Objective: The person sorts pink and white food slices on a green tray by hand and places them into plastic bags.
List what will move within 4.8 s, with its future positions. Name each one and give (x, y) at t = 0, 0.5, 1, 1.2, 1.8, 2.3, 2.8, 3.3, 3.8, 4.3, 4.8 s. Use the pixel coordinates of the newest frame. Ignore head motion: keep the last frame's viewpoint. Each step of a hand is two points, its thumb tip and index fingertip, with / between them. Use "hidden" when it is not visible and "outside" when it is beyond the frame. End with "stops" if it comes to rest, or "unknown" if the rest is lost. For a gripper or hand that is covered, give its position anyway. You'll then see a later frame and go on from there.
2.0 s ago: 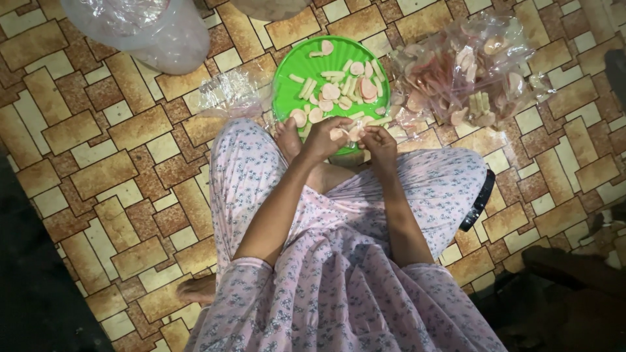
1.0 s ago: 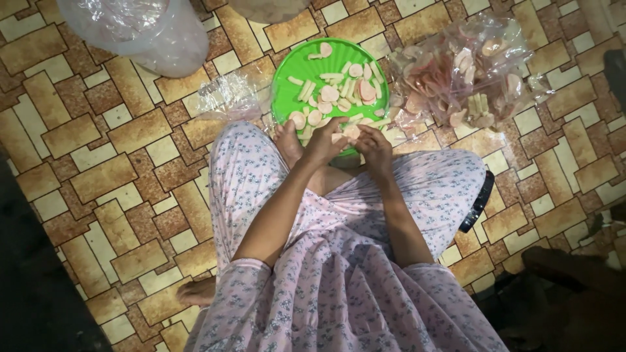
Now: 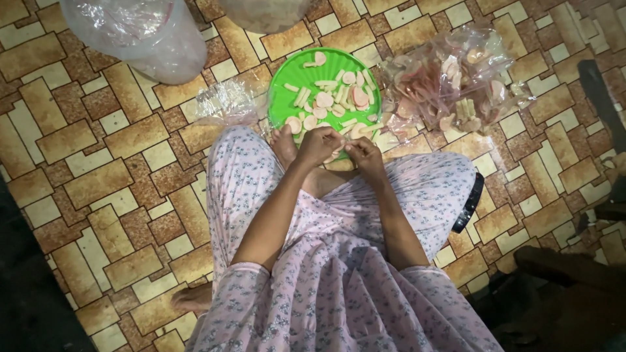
clear plastic bag of slices: (337, 149) (338, 151) (339, 156) (338, 157) (476, 66) stops
small clear plastic bag: hidden hidden hidden hidden hidden hidden hidden hidden (225, 92) (242, 91) (335, 134)
left hand: (341, 142)/(344, 137) (345, 136)/(346, 131) (339, 135)/(340, 134) (336, 134)/(339, 136) (324, 126)/(327, 117) (321, 125)/(321, 121) (258, 100)/(259, 89) (250, 103)/(229, 82) (226, 91)/(222, 81) (246, 84)/(248, 85) (333, 116)/(327, 114)
right hand: (344, 147)/(346, 144) (346, 144)/(351, 138) (342, 145)/(347, 144) (347, 144)/(350, 145) (488, 81)/(484, 84) (437, 119)/(448, 112) (370, 131)/(371, 125) (366, 131)/(368, 127) (365, 130)/(368, 127) (366, 132)/(368, 128) (356, 146)/(351, 133)

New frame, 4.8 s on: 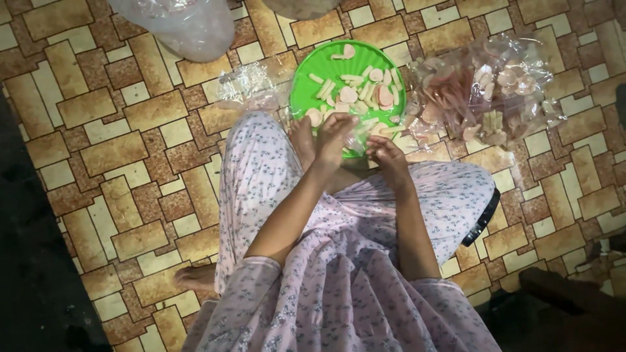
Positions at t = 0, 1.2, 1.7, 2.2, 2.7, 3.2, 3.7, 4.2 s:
small clear plastic bag: (356, 135) (368, 134) (363, 141) (369, 142) stops
left hand: (356, 116)/(350, 114) (360, 127)/(359, 126) (355, 122)/(353, 120) (362, 135)/(363, 126) (371, 151)/(371, 148) (371, 145)/(370, 143) (370, 141)/(366, 141) (372, 145)/(363, 146)

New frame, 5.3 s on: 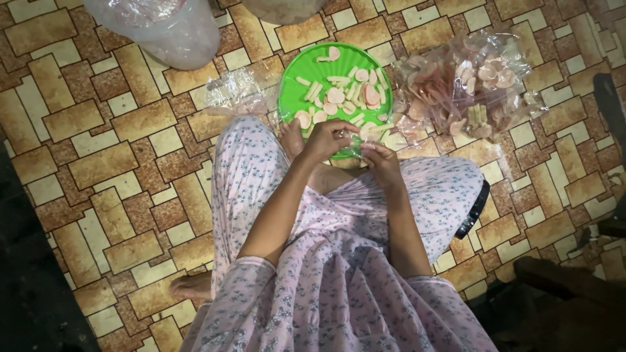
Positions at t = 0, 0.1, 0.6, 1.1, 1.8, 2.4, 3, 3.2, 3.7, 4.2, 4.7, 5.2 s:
small clear plastic bag: (355, 144) (354, 144) (356, 139) (329, 104) (324, 98) (336, 112) (349, 132) (354, 136) (354, 133) (328, 95) (304, 81) (331, 109)
round pink slice: (320, 117) (320, 117) (320, 117) hidden hidden (348, 126) (358, 134) (355, 138) (351, 135) (322, 99) (301, 89) hidden
round pink slice: (302, 119) (302, 119) (302, 119) (302, 119) (302, 119) (302, 119) (302, 119) (302, 119) (302, 119) (318, 121) (334, 122) (351, 124)
left hand: (354, 145)/(360, 131) (352, 145)/(358, 131) (354, 143)/(356, 134) (328, 104)/(324, 96) (321, 101)/(314, 93) (330, 114)/(332, 103) (347, 131)/(350, 123) (353, 137)/(355, 126) (354, 137)/(358, 126) (329, 102)/(324, 86) (307, 89)/(296, 76) (336, 112)/(334, 96)
right hand: (363, 150)/(362, 143) (362, 150)/(362, 143) (361, 146)/(358, 135) (349, 136)/(349, 126) (320, 125)/(325, 123) (341, 125)/(349, 118) (363, 136)/(368, 131) (360, 138)/(364, 132) (359, 135)/(364, 131) (347, 114)/(348, 108) (308, 125)/(309, 113) (350, 128)/(353, 118)

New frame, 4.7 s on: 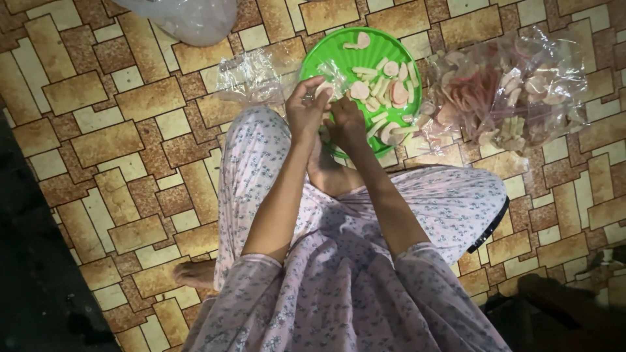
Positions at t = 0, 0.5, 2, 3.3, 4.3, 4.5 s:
small clear plastic bag: (330, 81) (354, 112) (376, 139) (332, 90) (376, 136) (374, 138)
round pink slice: (357, 124) (374, 128) (380, 140) (333, 91) hidden hidden
round pale pink slice: hidden hidden hidden (333, 117) (382, 139) (380, 140)
left hand: (331, 91)/(321, 76) (359, 115)/(360, 98) (375, 148)/(384, 130) (335, 97)/(325, 78) (372, 145)/(381, 123) (373, 148)/(382, 125)
right hand: (326, 122)/(329, 109) (372, 132)/(377, 121) (385, 143)/(394, 132) (327, 120)/(333, 115) (387, 143)/(391, 136) (386, 145)/(390, 136)

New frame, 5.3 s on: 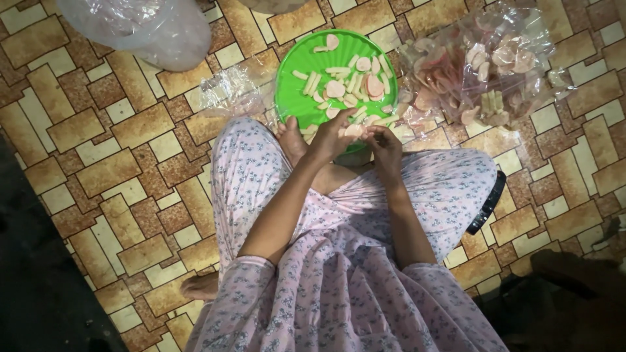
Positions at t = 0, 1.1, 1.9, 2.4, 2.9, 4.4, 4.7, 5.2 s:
small clear plastic bag: (354, 130) (357, 133) (348, 146) (348, 150) (345, 151) (525, 93) (518, 92) (518, 92)
left hand: (357, 140)/(357, 109) (355, 136)/(352, 118) (352, 133)/(352, 133) (355, 135)/(351, 135) (352, 133)/(346, 136) (321, 114)/(330, 110) (290, 102)/(289, 90) (240, 87)/(233, 77)
right hand: (360, 134)/(367, 126) (362, 138)/(375, 126) (357, 145)/(369, 128) (355, 143)/(358, 143) (357, 143)/(360, 147) (515, 111)/(522, 102) (396, 127)/(401, 125) (370, 132)/(373, 127)

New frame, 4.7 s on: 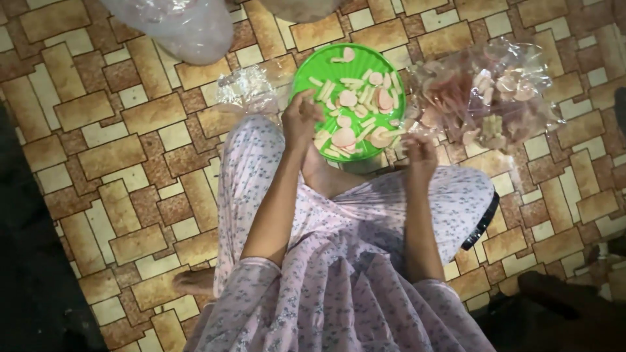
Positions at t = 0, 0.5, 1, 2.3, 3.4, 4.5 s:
small clear plastic bag: hidden hidden (248, 80) (268, 68) (365, 149) (371, 151)
left hand: (312, 104)/(313, 92) (263, 86)/(258, 75) (266, 91)/(259, 70) (257, 67)/(258, 61) (356, 139)/(361, 134) (375, 147)/(371, 144)
right hand: (408, 139)/(413, 137) (383, 142)/(386, 137) (383, 139)/(385, 137) (384, 144)/(386, 140) (385, 141)/(384, 138) (367, 149)/(370, 150)

